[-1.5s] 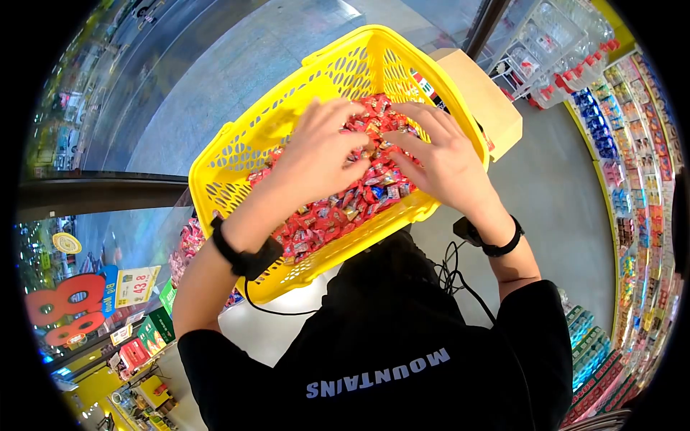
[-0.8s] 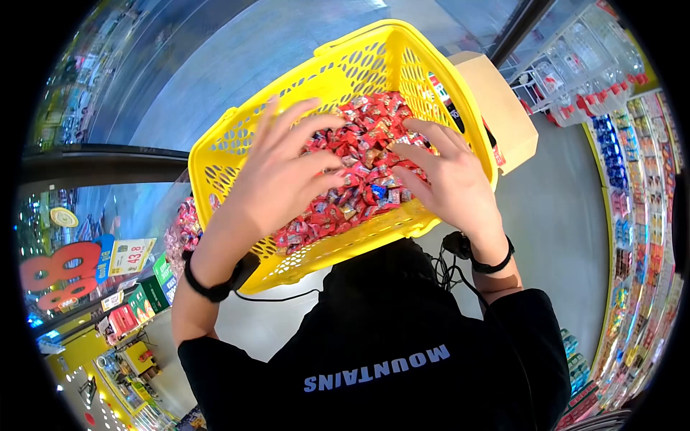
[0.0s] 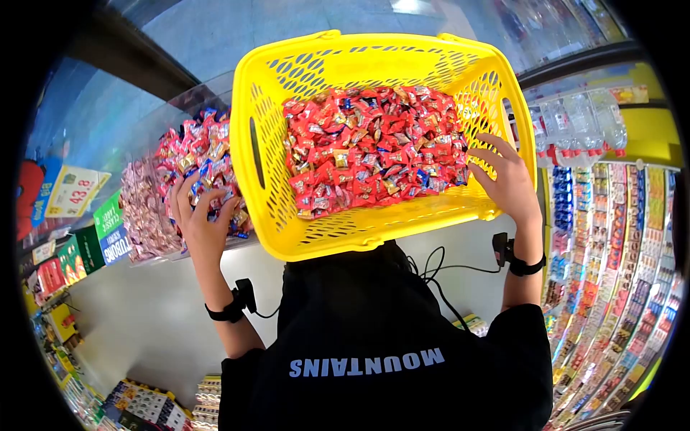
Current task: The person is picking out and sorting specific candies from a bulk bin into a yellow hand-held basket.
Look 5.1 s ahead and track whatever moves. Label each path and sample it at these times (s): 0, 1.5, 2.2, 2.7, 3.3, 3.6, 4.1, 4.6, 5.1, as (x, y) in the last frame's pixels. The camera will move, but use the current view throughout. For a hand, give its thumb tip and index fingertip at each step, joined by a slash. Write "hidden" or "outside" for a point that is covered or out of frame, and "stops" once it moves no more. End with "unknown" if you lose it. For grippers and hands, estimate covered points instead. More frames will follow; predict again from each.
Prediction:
pink wrapped candy: hidden hidden hidden hidden (335, 179) (307, 186) (234, 194) hidden hidden
blue and silver wrapped candy: hidden hidden hidden hidden hidden hidden hidden (272, 210) (211, 192)
left hand: (230, 200)/(220, 193) (229, 198)/(222, 191) (227, 195)/(220, 187) (224, 194)/(217, 186) (267, 201)/(259, 185) (287, 195)/(279, 187) (231, 202)/(220, 200) (277, 222)/(258, 192) (216, 203)/(198, 193)
right hand: (473, 167)/(472, 151) (393, 121)/(366, 106) (362, 162)/(322, 142) (398, 163)/(381, 152) (350, 173)/(344, 157) (329, 191)/(328, 171) (385, 164)/(383, 153) (300, 193)/(276, 190) (353, 164)/(332, 150)

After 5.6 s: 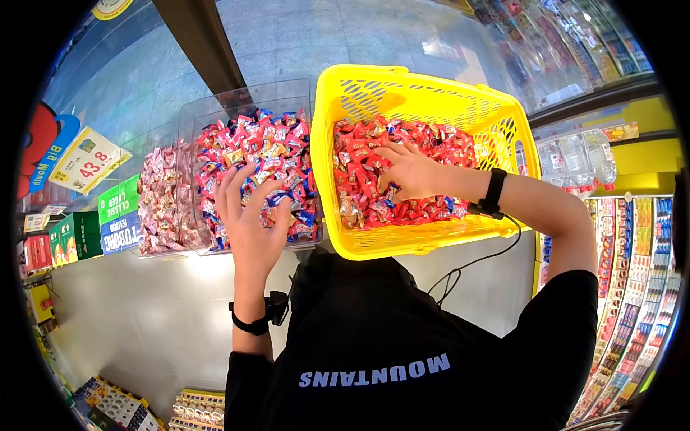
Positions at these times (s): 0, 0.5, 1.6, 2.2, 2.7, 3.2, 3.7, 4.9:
pink and silver wrapped candy: hidden hidden hidden (312, 189) (256, 180) hidden hidden hidden
red wrapped candy: hidden hidden hidden hidden hidden (335, 146) (263, 133) hidden
left hand: (283, 202)/(278, 185) (308, 207)/(299, 187) (267, 201)/(262, 190) (298, 198)/(293, 188) (257, 186)/(248, 179) (315, 173)/(312, 147) (265, 140)/(256, 135) (278, 172)/(269, 147)
right hand: (400, 204)/(387, 191) (385, 176)/(389, 159) (375, 170)/(377, 164) (333, 191)/(331, 178) (352, 164)/(343, 151) (344, 153)/(337, 145) (350, 152)/(341, 137) (348, 170)/(348, 159)

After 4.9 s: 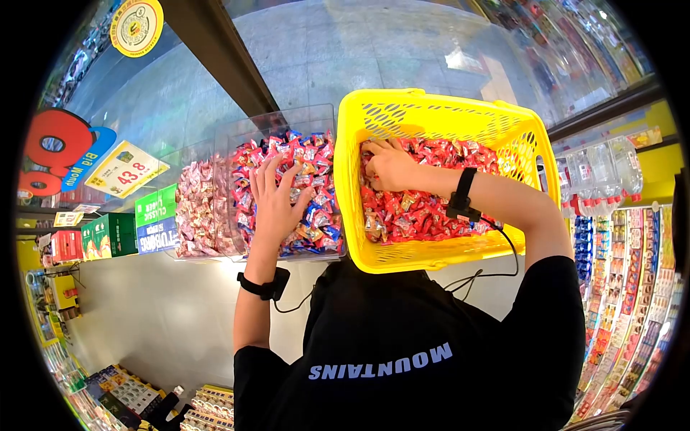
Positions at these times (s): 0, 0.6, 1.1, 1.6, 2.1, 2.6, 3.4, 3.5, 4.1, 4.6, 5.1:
gold wrapped candy: hidden (344, 190) (300, 193) hidden hidden hidden hidden hidden hidden hidden hidden
gold and silver wrapped candy: hidden hidden hidden hidden (364, 204) (290, 198) hidden hidden hidden hidden hidden
gold wrapped candy: hidden hidden hidden hidden hidden hidden hidden hidden hidden (364, 189) (297, 199)
left hand: (306, 189)/(298, 167) (338, 197)/(336, 181) (293, 201)/(288, 194) (295, 202)/(293, 192) (357, 215)/(356, 199) (285, 204)/(278, 198) (347, 208)/(343, 193) (347, 207)/(341, 197) (284, 209)/(278, 205) (328, 211)/(322, 191) (290, 208)/(287, 203)
right hand: (374, 187)/(373, 177) (357, 199)/(345, 186) (414, 215)/(404, 209) (408, 203)/(403, 196) (377, 209)/(378, 199) (412, 233)/(408, 218) (374, 193)/(365, 188) (369, 198)/(360, 192) (379, 223)/(368, 214) (381, 190)/(374, 185) (394, 232)/(379, 223)

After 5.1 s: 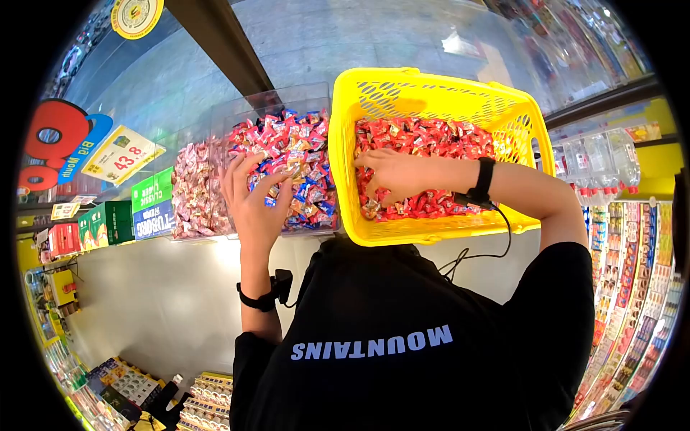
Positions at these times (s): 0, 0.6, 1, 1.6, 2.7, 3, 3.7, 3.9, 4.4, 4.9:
gold wrapped candy: (371, 208) (370, 205) (356, 183) hidden hidden hidden hidden hidden hidden hidden
gold and silver wrapped candy: hidden hidden (368, 207) hidden (367, 203) (288, 179) hidden hidden hidden hidden
pink and silver wrapped candy: hidden hidden hidden hidden hidden hidden hidden (384, 194) (369, 200) (288, 190)
left hand: (285, 182)/(282, 177) (305, 183)/(298, 171) (346, 191)/(344, 184) (281, 189)/(272, 176) (356, 207)/(355, 199) (283, 184)/(279, 180) (297, 190)/(293, 179) (319, 192)/(315, 174) (347, 199)/(352, 196) (282, 196)/(282, 189)
right hand: (388, 208)/(373, 200) (383, 206)/(377, 198) (366, 187)/(368, 176) (390, 212)/(374, 202) (379, 207)/(370, 195) (401, 206)/(392, 199) (408, 215)/(398, 210) (392, 202)/(388, 191) (383, 208)/(374, 195) (413, 208)/(403, 203)

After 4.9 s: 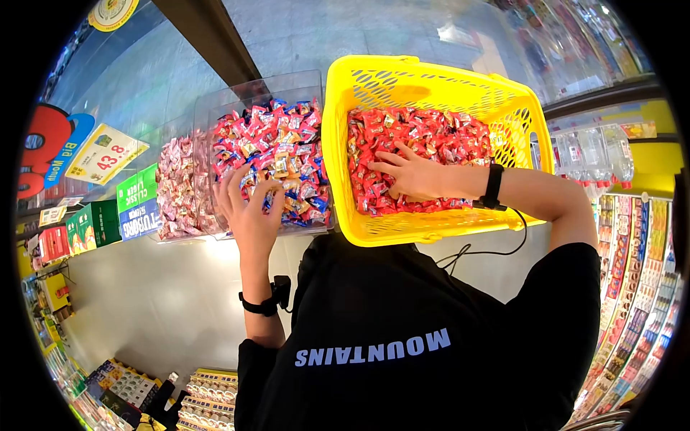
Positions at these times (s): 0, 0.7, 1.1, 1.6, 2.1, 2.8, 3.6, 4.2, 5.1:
pink wrapped candy: hidden (383, 184) (366, 187) hidden hidden hidden hidden hidden hidden
red wrapped candy: hidden hidden hidden hidden (367, 189) (277, 185) hidden hidden hidden
left hand: (272, 193)/(271, 186) (367, 198)/(363, 185) (350, 196)/(348, 190) (282, 197)/(274, 182) (328, 200)/(325, 182) (275, 191)/(265, 184) (357, 205)/(363, 195) (267, 190)/(260, 178) (301, 172)/(302, 166)
right hand: (408, 202)/(398, 197) (389, 194)/(384, 181) (417, 203)/(408, 199) (377, 203)/(361, 201) (377, 190)/(376, 184) (386, 198)/(377, 182) (375, 209)/(369, 190) (378, 204)/(378, 183) (379, 203)/(366, 196)

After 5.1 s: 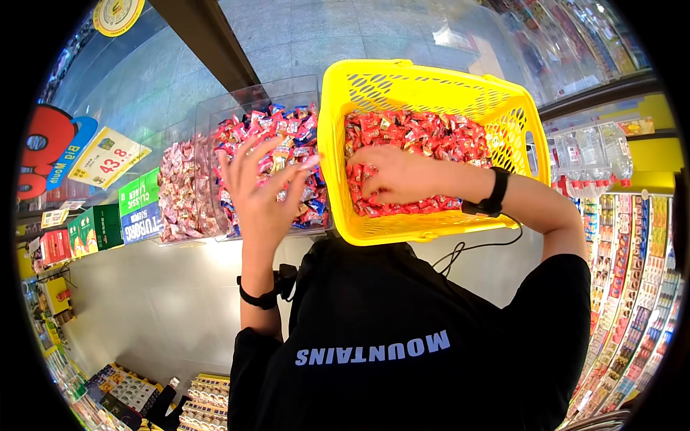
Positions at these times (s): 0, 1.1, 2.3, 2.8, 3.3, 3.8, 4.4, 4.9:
gold wrapped candy: hidden hidden (347, 165) (278, 162) hidden hidden hidden hidden
gold wrapped candy: hidden hidden hidden hidden hidden hidden (369, 188) (351, 158)
left hand: (299, 173)/(299, 168) (319, 178)/(314, 168) (302, 191)/(295, 173) (270, 173)/(266, 169) (297, 188)/(280, 150) (293, 180)/(276, 146) (345, 196)/(345, 169) (282, 172)/(275, 162)
right hand: (376, 204)/(363, 198) (356, 171)/(356, 159) (357, 174)/(356, 159) (359, 157)/(353, 147) (362, 166)/(351, 157) (368, 156)/(366, 151) (383, 184)/(376, 178) (361, 171)/(362, 162)

